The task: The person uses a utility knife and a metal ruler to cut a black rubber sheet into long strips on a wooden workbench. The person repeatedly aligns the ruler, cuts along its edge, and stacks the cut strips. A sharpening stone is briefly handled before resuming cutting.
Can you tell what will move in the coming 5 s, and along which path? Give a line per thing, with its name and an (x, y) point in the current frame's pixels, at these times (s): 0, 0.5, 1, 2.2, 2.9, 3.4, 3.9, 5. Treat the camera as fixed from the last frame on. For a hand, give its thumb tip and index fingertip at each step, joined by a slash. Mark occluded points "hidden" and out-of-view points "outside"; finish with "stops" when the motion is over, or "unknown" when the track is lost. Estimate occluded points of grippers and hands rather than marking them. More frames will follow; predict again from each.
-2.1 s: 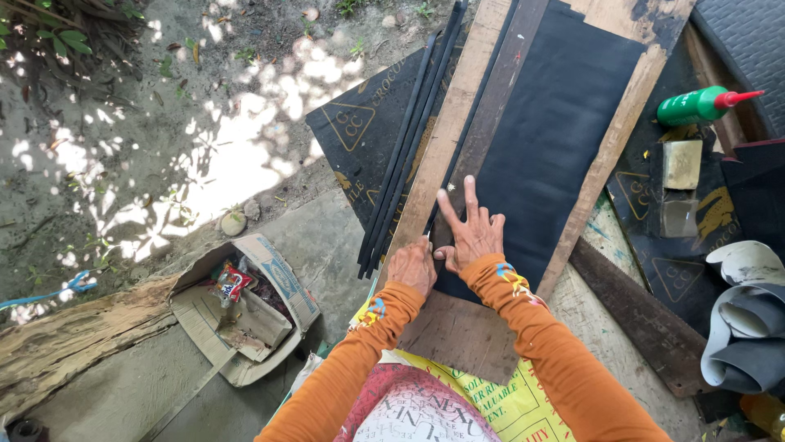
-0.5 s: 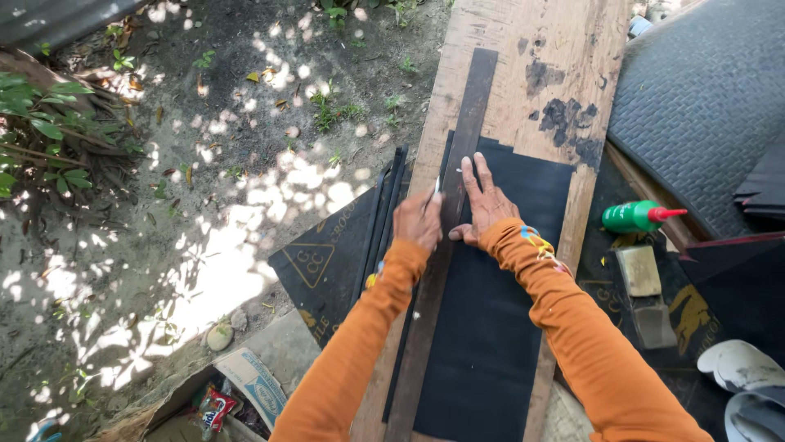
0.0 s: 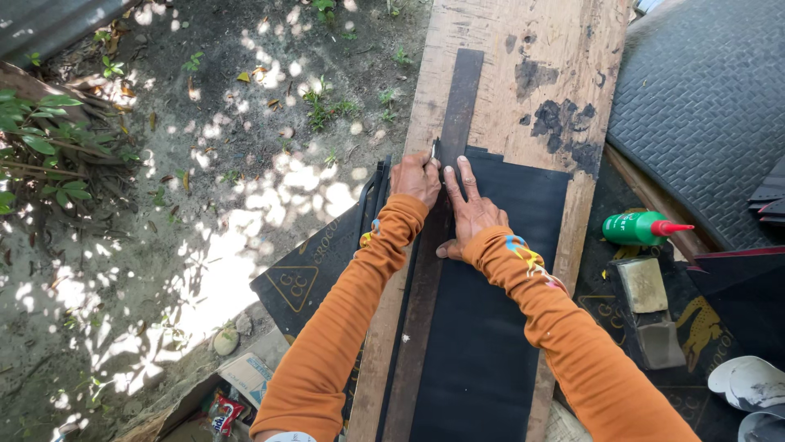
utility knife: (432, 155) (431, 151) (429, 151) (420, 212) (422, 218) (418, 271) (418, 270) (408, 336)
left hand: (431, 159)/(434, 163) (432, 154)/(430, 154) (438, 162)/(427, 156) (422, 216)/(421, 212) (425, 224)/(422, 214) (420, 279)/(420, 270) (422, 280)/(418, 273) (409, 347)/(409, 336)
right hand: (441, 257)/(449, 165) (440, 255)/(447, 163) (439, 255)/(447, 164) (439, 253)/(446, 163) (438, 309)/(445, 226) (444, 301)/(448, 225) (428, 367)/(435, 285) (432, 408)/(426, 327)

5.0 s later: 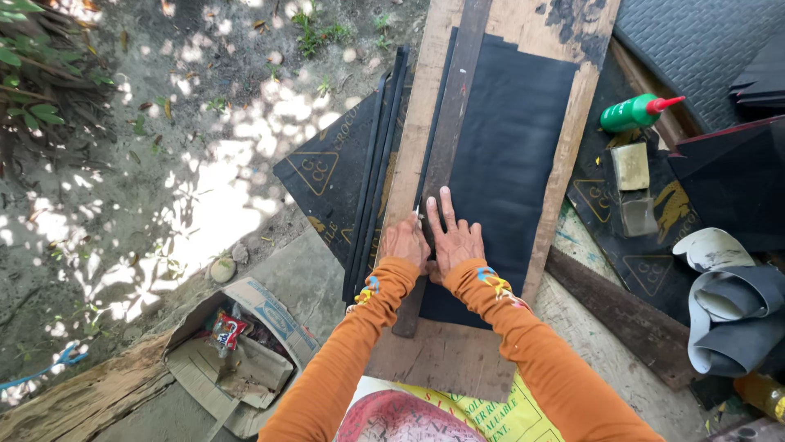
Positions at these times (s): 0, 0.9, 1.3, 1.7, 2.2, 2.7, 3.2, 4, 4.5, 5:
utility knife: (416, 217) (408, 263) (395, 325) (392, 337) (382, 320) (383, 299) (370, 290) (347, 322) (317, 319) (312, 318)
thin black rubber strip: (422, 178) (422, 178) (422, 178) (422, 178) (422, 178) (422, 178) (425, 167) (416, 178) (402, 176) (400, 185)
left hand: (418, 225)/(416, 219) (410, 276)/(409, 268) (395, 338)/(397, 324) (393, 347)/(396, 325) (399, 318)/(387, 315) (393, 299)/(384, 299) (386, 297)/(379, 294) (362, 307)/(354, 302) (339, 299)/(330, 298) (344, 318)/(334, 315)
right hand: (439, 274)/(435, 201) (430, 289)/(415, 229) (418, 295)/(413, 231) (418, 294)/(412, 228) (416, 296)/(430, 221) (416, 296)/(429, 219) (417, 294)/(430, 219) (418, 291)/(431, 215) (426, 257)/(430, 214) (437, 59)/(430, 66)

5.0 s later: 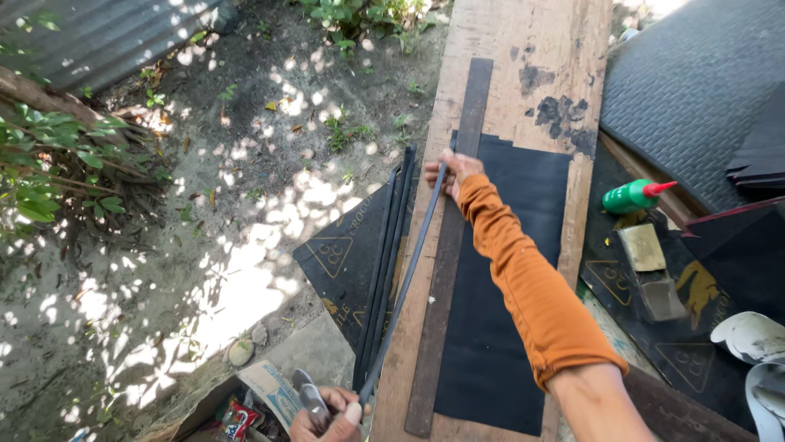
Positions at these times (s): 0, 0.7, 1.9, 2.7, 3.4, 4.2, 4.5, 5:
utility knife: (316, 409) (339, 427) (345, 431) (409, 426) (369, 436) (414, 400) (392, 410) (401, 423)
long dark metal ruler: (448, 243) (448, 243) (448, 243) (448, 243) (448, 243) (456, 224) (454, 235) (459, 262)
thin black rubber strip: (410, 270) (406, 264) (394, 275) (400, 271) stops
left hand: (349, 410)/(339, 406) (375, 418)/(367, 414) (363, 424)/(356, 418) (426, 427)/(401, 404) (386, 425)/(366, 416) (434, 405)/(409, 393) (416, 403)/(414, 398) (426, 411)/(426, 411)
right hand: (445, 155)/(438, 160) (426, 148)/(424, 146) (431, 142)/(432, 136) (474, 350)/(482, 302) (557, 326)/(586, 297) (480, 267)/(485, 195) (481, 271)/(490, 197) (479, 273)/(478, 202)

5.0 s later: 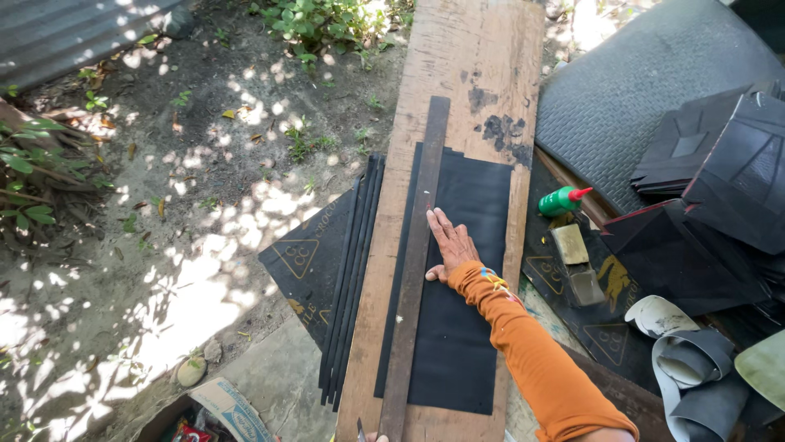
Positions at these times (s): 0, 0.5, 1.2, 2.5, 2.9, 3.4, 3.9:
left hand: (385, 418)/(385, 419) (381, 425)/(376, 424) (380, 422)/(375, 423) (379, 421)/(376, 434) (378, 421)/(375, 435) (377, 421)/(375, 435) (394, 435)/(365, 418)
right hand: (432, 278)/(430, 211) (430, 278)/(421, 210) (429, 279)/(420, 210) (428, 284)/(419, 214) (428, 284)/(420, 214) (413, 284)/(421, 213) (413, 283)/(421, 215)

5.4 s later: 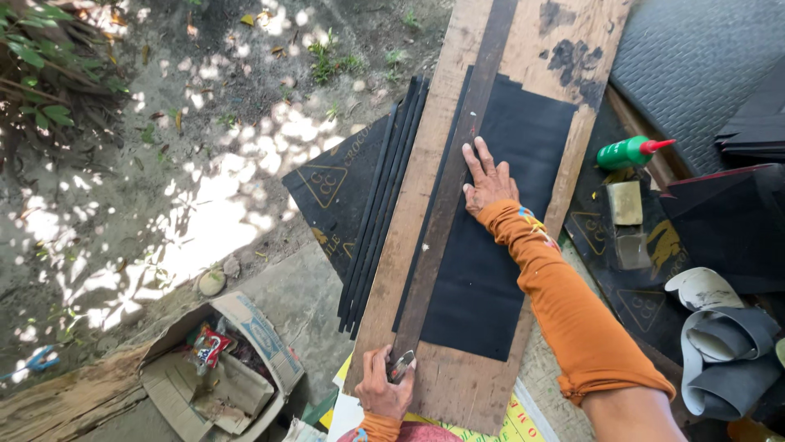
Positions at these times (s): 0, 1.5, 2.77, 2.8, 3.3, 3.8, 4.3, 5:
right hand: (470, 189)/(466, 147) (472, 184)/(467, 142) (470, 180)/(472, 132) (470, 181)/(472, 132) (469, 185)/(471, 138) (469, 182)/(473, 135) (456, 181)/(472, 135) (453, 216)/(470, 142)

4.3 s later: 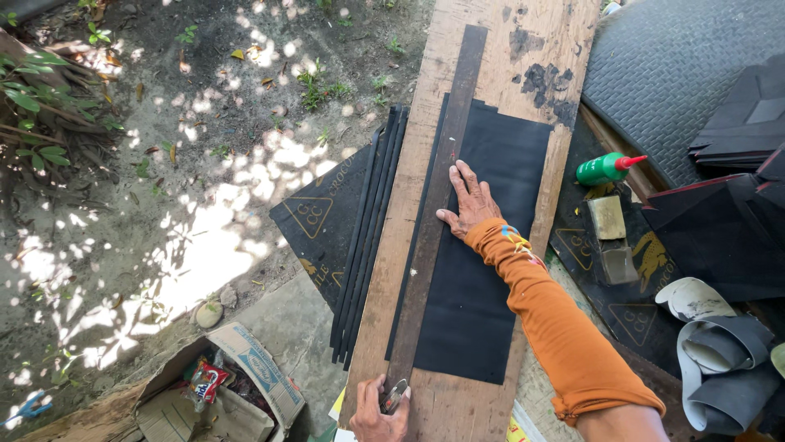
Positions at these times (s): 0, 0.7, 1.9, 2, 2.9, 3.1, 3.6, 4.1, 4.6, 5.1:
utility knife: (394, 397) (394, 397) (409, 201) (418, 169) (437, 109) (434, 110) (435, 110) (434, 109) (429, 129) (417, 193)
left hand: (406, 393)/(383, 377) (403, 391)/(381, 377) (413, 206)/(416, 217) (424, 172)/(428, 182) (437, 107)/(435, 116) (434, 111)/(430, 119) (436, 109)/(432, 110) (436, 110)/(430, 110) (429, 131)/(427, 132) (416, 201)/(417, 199)
right hand: (441, 214)/(454, 169) (442, 248)/(453, 175) (443, 187)/(458, 110) (443, 186)/(458, 109) (442, 184)/(458, 107) (442, 184)/(457, 106) (440, 186)/(453, 108) stops

